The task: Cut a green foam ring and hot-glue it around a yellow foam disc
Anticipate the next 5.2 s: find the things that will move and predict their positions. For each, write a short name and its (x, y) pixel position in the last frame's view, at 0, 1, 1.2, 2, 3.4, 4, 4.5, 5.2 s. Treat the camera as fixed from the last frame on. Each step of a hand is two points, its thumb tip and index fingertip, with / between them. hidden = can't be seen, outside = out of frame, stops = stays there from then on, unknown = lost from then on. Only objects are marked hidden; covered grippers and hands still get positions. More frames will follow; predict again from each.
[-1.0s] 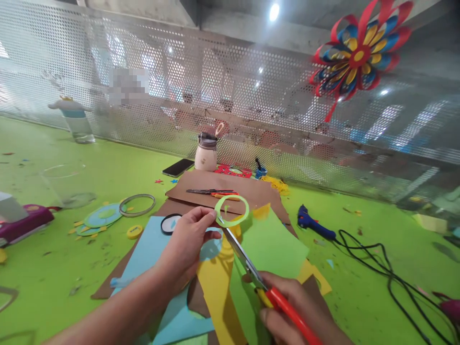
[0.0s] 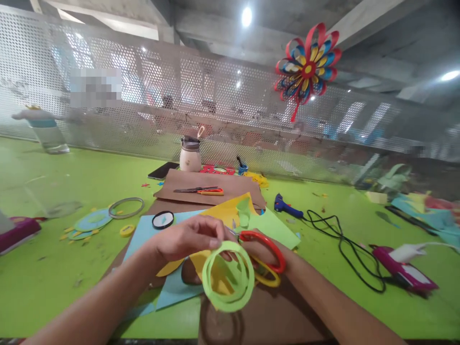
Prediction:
light green foam ring: (228, 276) (224, 295) (221, 296) (221, 282) (219, 278) (214, 288) (216, 251) (204, 185)
large scissors with red and yellow handles: (252, 251) (243, 228) (237, 231) (242, 238) (242, 244) (242, 244) (245, 238) (245, 235)
small orange-handled scissors: (201, 191) (201, 191) (201, 191) (201, 191) (196, 186) (210, 206) (209, 212) (209, 212)
left hand: (222, 246)/(222, 248) (227, 271)/(221, 272) (226, 270)/(222, 273) (222, 261)/(219, 262) (213, 262)/(225, 266) (216, 268)/(225, 271) (206, 227)/(207, 230) (194, 196)/(193, 192)
right hand: (235, 248)/(232, 247) (243, 227)/(246, 220) (237, 231)/(239, 223) (242, 236)/(242, 227) (211, 189)/(211, 186) (223, 215)/(225, 209) (251, 230)/(252, 223) (249, 240)/(250, 232)

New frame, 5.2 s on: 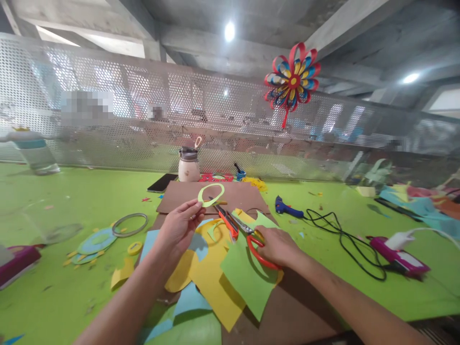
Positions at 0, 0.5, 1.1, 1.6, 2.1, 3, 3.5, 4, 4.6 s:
light green foam ring: (211, 195) (206, 194) (210, 188) (221, 194) (218, 195) (216, 190) (229, 199) (230, 199) (225, 198)
large scissors with red and yellow handles: (254, 240) (269, 222) (261, 241) (265, 243) (266, 248) (267, 249) (263, 252) stops
left hand: (203, 206)/(201, 202) (201, 204)/(199, 203) (203, 200)/(203, 201) (210, 205)/(210, 203) (209, 204)/(209, 199) (207, 202)/(204, 198) (217, 208)/(214, 206) (219, 210)/(217, 214) (219, 210)/(219, 214)
right hand: (258, 245)/(257, 237) (268, 238)/(258, 222) (259, 249)/(249, 247) (262, 256)/(253, 251) (264, 264)/(255, 250) (264, 264)/(254, 251) (261, 266)/(250, 254) (258, 267)/(248, 255) (255, 265)/(249, 258)

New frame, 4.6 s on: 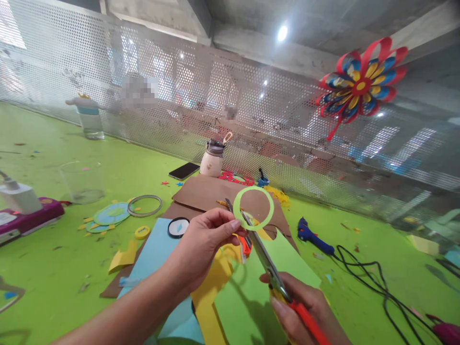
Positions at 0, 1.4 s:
right hand: (269, 302)/(261, 286) (276, 308)/(263, 287)

